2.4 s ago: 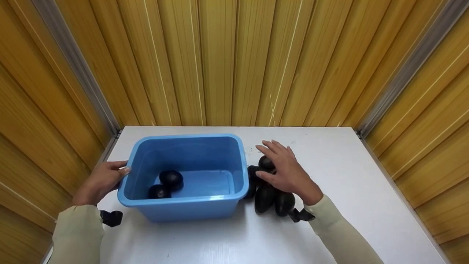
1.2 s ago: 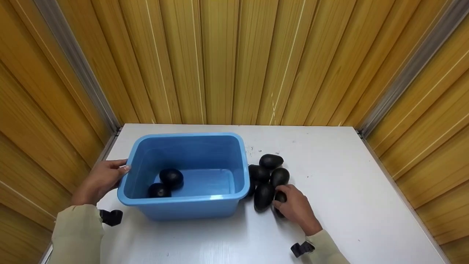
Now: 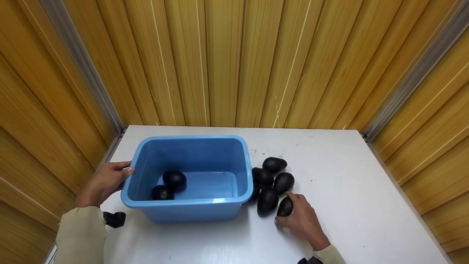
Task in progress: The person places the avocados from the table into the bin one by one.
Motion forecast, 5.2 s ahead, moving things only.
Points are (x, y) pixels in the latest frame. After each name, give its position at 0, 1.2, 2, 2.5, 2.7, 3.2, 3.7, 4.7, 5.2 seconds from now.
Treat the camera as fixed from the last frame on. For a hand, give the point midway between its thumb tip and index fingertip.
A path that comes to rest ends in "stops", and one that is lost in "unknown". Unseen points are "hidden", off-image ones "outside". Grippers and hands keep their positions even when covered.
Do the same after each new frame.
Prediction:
dark avocado: (286, 208) (284, 202) (276, 195) (266, 186) (261, 184) (249, 177) (237, 168) (212, 157) (197, 150)
right hand: (285, 207) (282, 202) (273, 193) (260, 187) (255, 185) (244, 177) (232, 169) (207, 160) (194, 152)

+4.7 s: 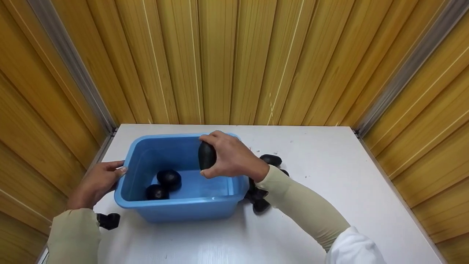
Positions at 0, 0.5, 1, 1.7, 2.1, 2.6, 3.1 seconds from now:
dark avocado: (207, 155) (192, 148) (188, 149) (184, 154) (182, 156) (182, 157) (191, 181)
right hand: (202, 159) (188, 151) (185, 154) (181, 158) (180, 162) (180, 162) (181, 158)

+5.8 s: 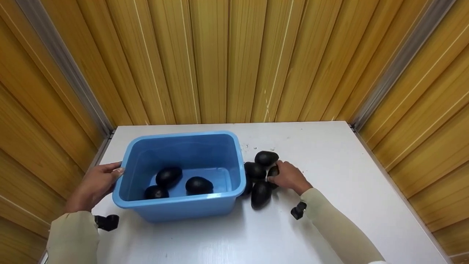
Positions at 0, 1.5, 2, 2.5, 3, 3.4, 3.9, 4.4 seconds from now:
dark avocado: (274, 176) (274, 175) (276, 175) (278, 171) (277, 165) (272, 160) (264, 153) (253, 150)
right hand: (276, 173) (276, 173) (277, 172) (278, 167) (275, 161) (270, 156) (262, 151) (251, 149)

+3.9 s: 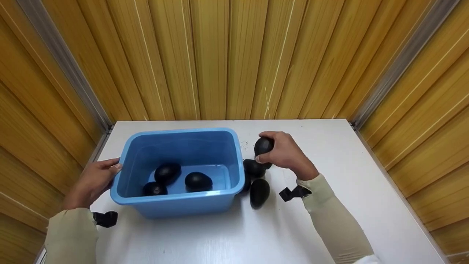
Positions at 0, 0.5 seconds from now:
dark avocado: (264, 151) (252, 148)
right hand: (261, 149) (250, 147)

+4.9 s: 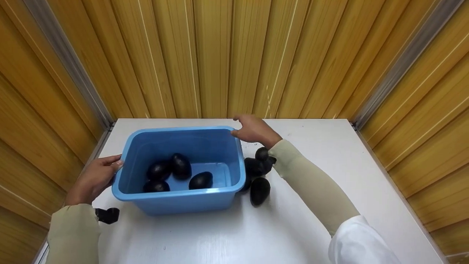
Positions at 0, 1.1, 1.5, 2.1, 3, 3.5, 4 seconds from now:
dark avocado: (265, 155) (264, 153) (264, 153) (266, 152) (267, 146) (266, 139) (264, 136)
right hand: (237, 128) (261, 154) (260, 153) (262, 153) (265, 144) (262, 139) (260, 135)

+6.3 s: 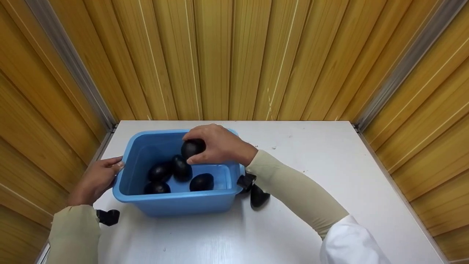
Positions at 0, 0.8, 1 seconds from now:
dark avocado: (193, 150) (171, 191) (171, 191)
right hand: (189, 154) (178, 154) (186, 150)

